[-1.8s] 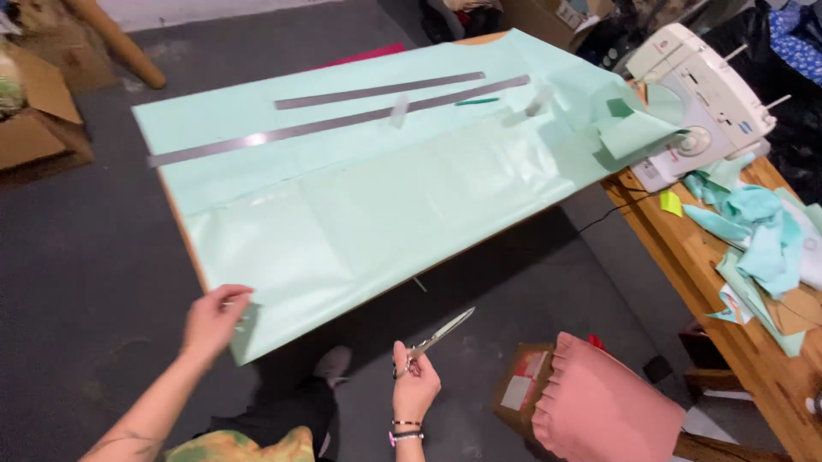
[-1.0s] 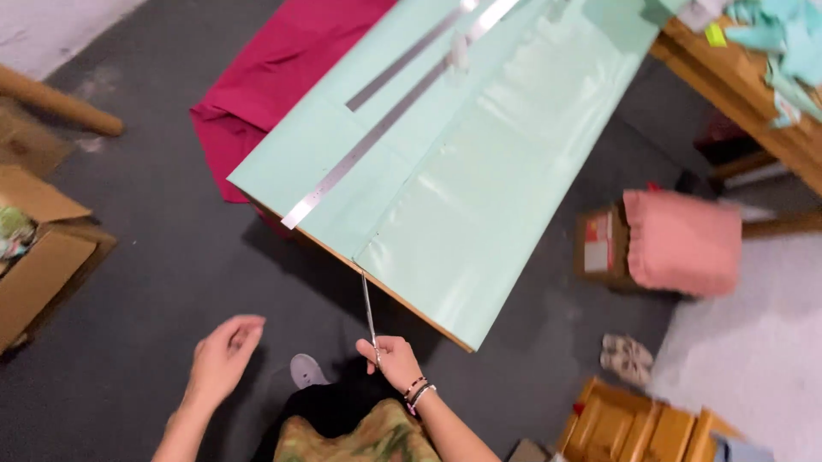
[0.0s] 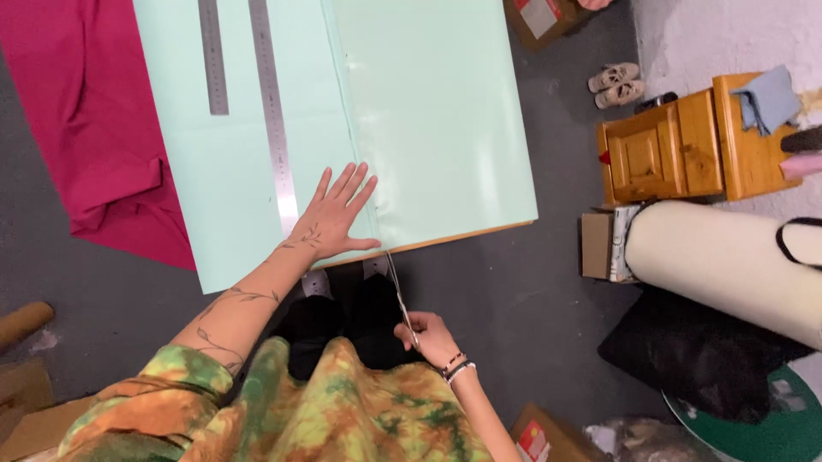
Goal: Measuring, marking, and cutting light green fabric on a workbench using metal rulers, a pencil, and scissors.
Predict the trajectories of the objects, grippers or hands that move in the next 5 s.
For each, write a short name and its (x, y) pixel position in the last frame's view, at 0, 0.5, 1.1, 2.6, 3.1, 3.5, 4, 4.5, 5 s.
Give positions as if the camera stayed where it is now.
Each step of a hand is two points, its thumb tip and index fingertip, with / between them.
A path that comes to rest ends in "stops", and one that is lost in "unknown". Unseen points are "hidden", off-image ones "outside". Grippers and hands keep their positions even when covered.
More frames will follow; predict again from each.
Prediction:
metal scissors: (402, 305) (391, 289) (390, 289) (388, 278) (387, 269) (386, 269) (384, 261) (383, 253) (381, 243)
light green fabric sheet: (347, 128) (347, 128) (342, 154) (344, 148) (342, 138) (340, 137) stops
left hand: (383, 247)/(377, 178) (378, 255)/(375, 245) (378, 249)/(372, 253) (375, 247)/(371, 248) (376, 247)/(366, 252) stops
right hand: (391, 327)/(404, 342) (376, 315)/(389, 331) (377, 311)/(389, 331) (375, 300)/(390, 319) (375, 294)/(387, 310) (371, 292)/(387, 311) (374, 286)/(389, 305) (368, 277)/(386, 298) (369, 263)/(384, 289)

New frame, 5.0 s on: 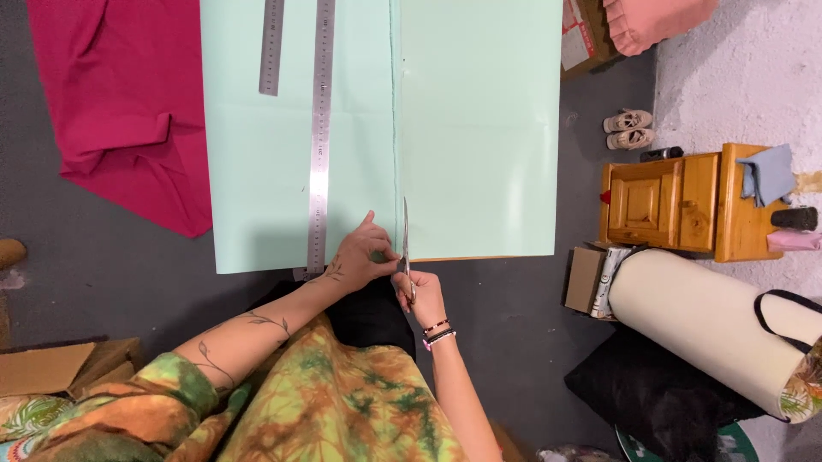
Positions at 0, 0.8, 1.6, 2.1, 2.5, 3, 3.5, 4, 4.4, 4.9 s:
metal scissors: (407, 252) (407, 239) (407, 227) (406, 216) (408, 210) (406, 203) (407, 185) (406, 183) (408, 176) (408, 168)
light green fabric sheet: (385, 133) (385, 132) (387, 125) (385, 121) (387, 113) (388, 115) (387, 112) (386, 113) (388, 109) (389, 106)
right hand: (392, 270)/(402, 298) (389, 258)/(405, 291) (391, 246)/(401, 274) (392, 228)/(401, 260) (391, 227)/(404, 257) (394, 223)/(393, 239) (391, 194)/(399, 227) (389, 199)/(391, 222) (392, 192)/(389, 211) (390, 185)/(393, 208)

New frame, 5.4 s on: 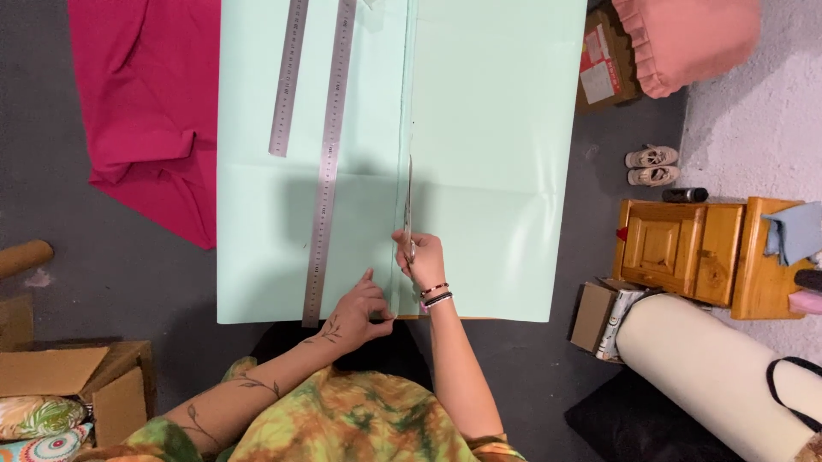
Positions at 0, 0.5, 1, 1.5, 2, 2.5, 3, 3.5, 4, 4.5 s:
metal scissors: (408, 214) (410, 200) (410, 198) (408, 192) (408, 192) (409, 176) (410, 154) (410, 157) (413, 138) (414, 132)
light green fabric sheet: (394, 167) (395, 154) (396, 150) (395, 140) (397, 138) (399, 132) (399, 128) (397, 126) (403, 118) (401, 112)
narrow light green fabric strip: hidden hidden (390, 251) (394, 211) (396, 206) (396, 200) stops
left hand: (395, 318)/(386, 319) (396, 320)/(385, 321) (388, 195)/(380, 199) (396, 200)/(395, 204) (398, 199)/(395, 207) (400, 197)/(397, 206) (395, 198)/(393, 208) (393, 201)/(396, 205) (393, 203)/(394, 208) (389, 209)/(392, 211)
right hand: (392, 225)/(393, 249) (394, 209)/(398, 246) (393, 208)/(398, 243) (392, 204)/(399, 238) (390, 206)/(400, 237) (397, 189)/(397, 216) (396, 162)/(398, 201) (390, 169)/(403, 204) (392, 149)/(402, 184) (396, 143)/(402, 178)

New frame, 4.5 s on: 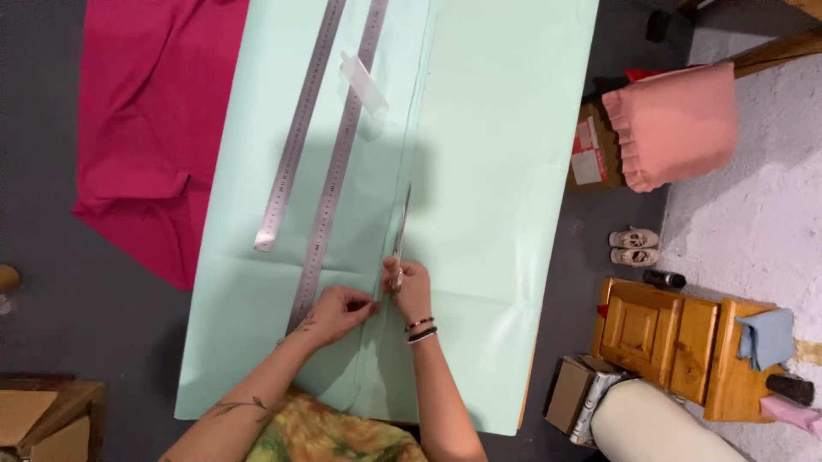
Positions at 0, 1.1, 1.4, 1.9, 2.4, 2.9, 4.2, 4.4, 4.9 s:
metal scissors: (402, 239) (404, 216) (407, 209) (407, 202) (411, 182) (412, 161) (415, 144) (419, 132) (418, 124)
light green fabric sheet: (392, 216) (393, 204) (395, 201) (395, 200) (396, 196) (397, 193) (396, 181) stops
narrow light green fabric strip: (379, 295) (383, 287) (382, 284) (383, 280) (384, 274) (384, 266) (387, 250) (388, 244) (388, 240)
left hand: (370, 308)/(373, 307) (377, 308)/(377, 309) (378, 308)/(377, 309) (377, 309)/(377, 310) (377, 308)/(377, 311) (378, 307)/(375, 319) (378, 308)/(361, 322) stops
right hand: (383, 249)/(386, 281) (384, 226)/(391, 261) (391, 215)/(394, 251) (387, 213)/(396, 247) (393, 191)/(399, 227) (401, 169)/(405, 211) (395, 154)/(411, 192) (405, 138)/(409, 183) (399, 132)/(414, 172)

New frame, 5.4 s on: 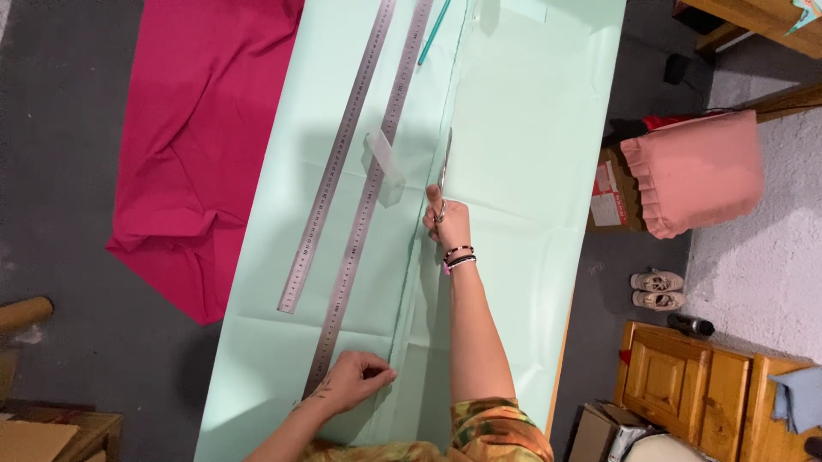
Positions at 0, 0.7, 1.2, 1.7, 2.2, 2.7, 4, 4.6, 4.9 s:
metal scissors: (442, 181) (543, 325) (571, 368) (590, 394) (500, 327) (466, 226) (446, 173) (450, 167) (450, 161)
light green fabric sheet: (414, 244) (423, 270) (427, 272) (417, 276) (414, 218) (414, 218) (442, 158) stops
narrow light green fabric strip: (407, 298) (389, 277) (397, 280) (391, 287) (403, 199) (403, 199) (414, 230) stops
left hand: (394, 373)/(388, 386) (379, 352)/(362, 366) (373, 367)/(362, 374) (360, 417)/(333, 368) (412, 329)/(406, 302) (433, 200)/(434, 158) (427, 188)/(436, 169) (425, 191)/(438, 178) (430, 194)/(434, 181)
right hand: (429, 185)/(434, 219) (531, 319)/(537, 335) (538, 381)/(559, 396) (558, 407)/(574, 417) (481, 348)/(462, 355) (456, 244)/(448, 270) (433, 178)/(432, 211) (437, 172)/(439, 206) (433, 166)/(439, 198)

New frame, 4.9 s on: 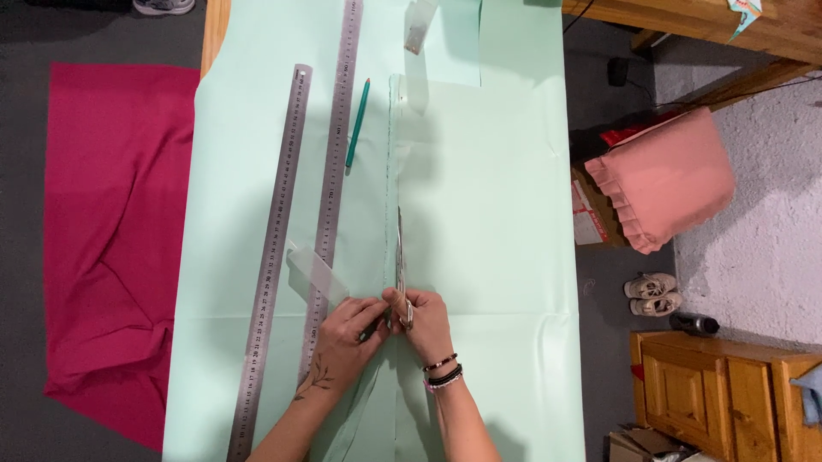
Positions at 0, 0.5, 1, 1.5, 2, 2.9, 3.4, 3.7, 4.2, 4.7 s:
metal scissors: (402, 276) (402, 253) (403, 240) (403, 231) (404, 215) (406, 181) (404, 172) (405, 152) (405, 147) (407, 138)
right hand: (382, 288)/(398, 323) (385, 264)/(400, 308) (385, 249)/(399, 294) (380, 246)/(400, 286) (381, 228)/(403, 268) (391, 184)/(401, 232) (380, 181)/(403, 221) (390, 150)/(405, 198) (389, 149)/(404, 193) (385, 145)/(413, 184)

